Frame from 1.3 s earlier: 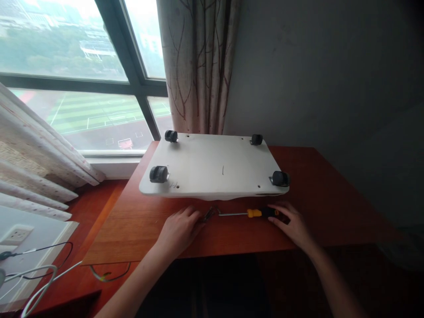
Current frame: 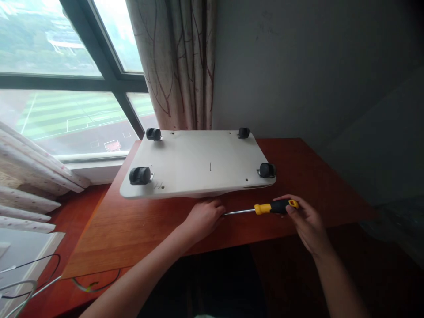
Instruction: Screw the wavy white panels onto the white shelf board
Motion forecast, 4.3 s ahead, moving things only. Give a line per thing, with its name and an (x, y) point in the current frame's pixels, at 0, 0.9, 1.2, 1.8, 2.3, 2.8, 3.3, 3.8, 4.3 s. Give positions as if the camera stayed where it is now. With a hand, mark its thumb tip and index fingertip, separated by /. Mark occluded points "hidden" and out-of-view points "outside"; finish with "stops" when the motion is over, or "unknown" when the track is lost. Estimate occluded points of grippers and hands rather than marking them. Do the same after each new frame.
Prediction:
yellow and black screwdriver: (263, 208) (284, 151) (279, 151) (272, 155) (269, 155) (261, 156) stops
left hand: (221, 216)/(221, 216) (249, 175)/(249, 175) (250, 177)/(250, 177) (246, 180)/(247, 178) (200, 187)/(203, 187) (182, 208)/(189, 195) (184, 213)/(193, 206) (185, 215)/(193, 211) (185, 215)/(194, 212)
right hand: (287, 206)/(282, 200) (308, 133)/(308, 114) (294, 134)/(295, 116) (284, 139)/(281, 125) (279, 139)/(275, 126) (271, 140)/(261, 126) (264, 141)/(262, 128) (265, 138)/(267, 131) (266, 139)/(262, 129)

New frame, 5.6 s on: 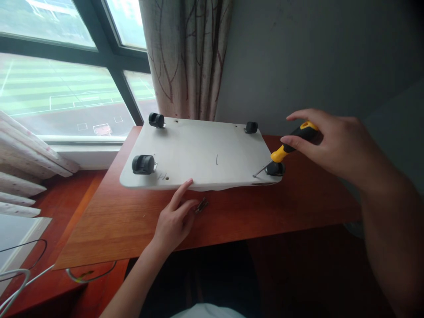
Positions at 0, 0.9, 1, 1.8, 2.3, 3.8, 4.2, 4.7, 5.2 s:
left hand: (189, 208)/(198, 206) (188, 209)/(198, 207) (188, 209)/(198, 206) (189, 209)/(198, 206) (189, 209)/(198, 206) (194, 211)/(193, 212) (195, 210)/(196, 208) (208, 211)/(208, 213) (237, 157)/(239, 154)
right hand: (282, 140)/(287, 123) (292, 146)/(279, 128) (293, 147)/(281, 130) (280, 143)/(285, 122) (287, 143)/(287, 123) (299, 148)/(299, 132) stops

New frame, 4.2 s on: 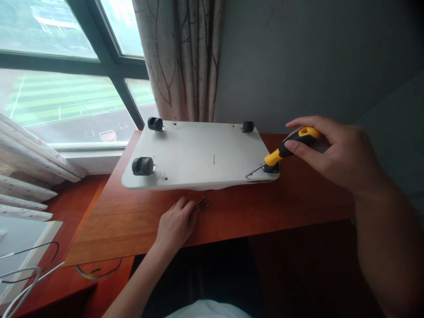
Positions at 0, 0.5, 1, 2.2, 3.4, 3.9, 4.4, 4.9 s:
yellow and black screwdriver: (273, 157) (274, 158) hidden (252, 101) (251, 103) (241, 98) stops
dark metal screw: hidden hidden (231, 153) (234, 123) stops
left hand: (194, 208)/(195, 207) (207, 210)/(208, 211) (232, 156)/(233, 153) (232, 127)/(232, 124) (181, 200)/(190, 185) stops

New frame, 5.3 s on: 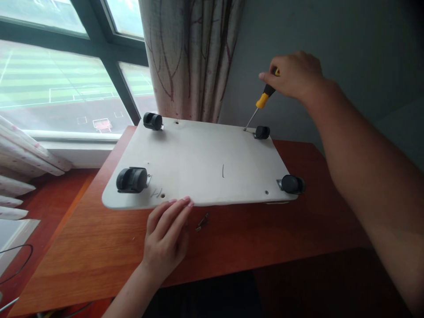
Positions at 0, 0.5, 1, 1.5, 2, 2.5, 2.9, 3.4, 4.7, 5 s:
right hand: (262, 78)/(270, 80) (267, 81)/(275, 79) (266, 81)/(269, 79) (265, 86)/(264, 79) (260, 79)/(268, 82) (264, 79)/(268, 82) (261, 81)/(267, 78) (262, 82)/(273, 80) (267, 87)/(264, 77) (258, 84)/(265, 79)

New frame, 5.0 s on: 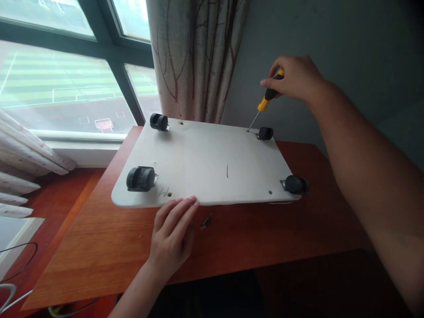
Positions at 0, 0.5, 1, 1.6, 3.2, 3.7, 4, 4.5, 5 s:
yellow and black screwdriver: (264, 104) (266, 103) (265, 103) (264, 103) (268, 101) (269, 173) (267, 222) (263, 225) (257, 228)
dark metal screw: hidden hidden hidden hidden hidden hidden (204, 230) (201, 229) (170, 202)
left hand: (187, 220)/(200, 204) (187, 221)/(200, 204) (186, 221)/(199, 206) (186, 221)/(199, 206) (186, 222)/(199, 206) (182, 232)/(196, 220) (201, 233)/(202, 229) (198, 231)/(201, 228) (164, 208)/(169, 201)
right hand: (262, 86)/(270, 81) (270, 87)/(272, 80) (268, 87)/(271, 80) (263, 87)/(271, 79) (273, 76)/(283, 73) (307, 147)/(301, 144) (297, 210)/(294, 203) (289, 219)/(286, 212) (282, 221)/(280, 213)

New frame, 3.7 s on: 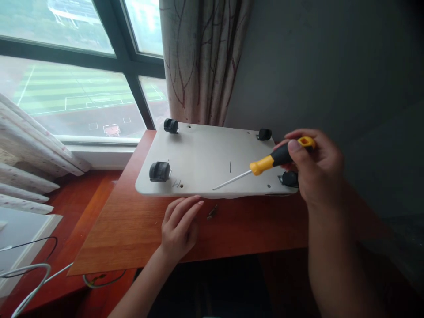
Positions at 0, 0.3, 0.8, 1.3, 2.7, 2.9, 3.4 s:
yellow and black screwdriver: (263, 164) (264, 208) (261, 213) (256, 215) (167, 159) (165, 153) (164, 150)
dark metal screw: hidden (210, 218) (207, 217) (183, 190) (192, 191) (191, 189) (188, 189)
left hand: (192, 216)/(204, 205) (207, 221)/(208, 217) (205, 219)/(207, 217) (179, 195)/(182, 189) (168, 164)/(156, 141) (162, 154)/(150, 127) (164, 151)/(142, 124)
right hand: (289, 142)/(287, 141) (288, 197)/(287, 193) (283, 206)/(282, 202) (277, 208)/(277, 203) (245, 195)/(241, 180) (252, 213)/(246, 209) (261, 219)/(254, 218)

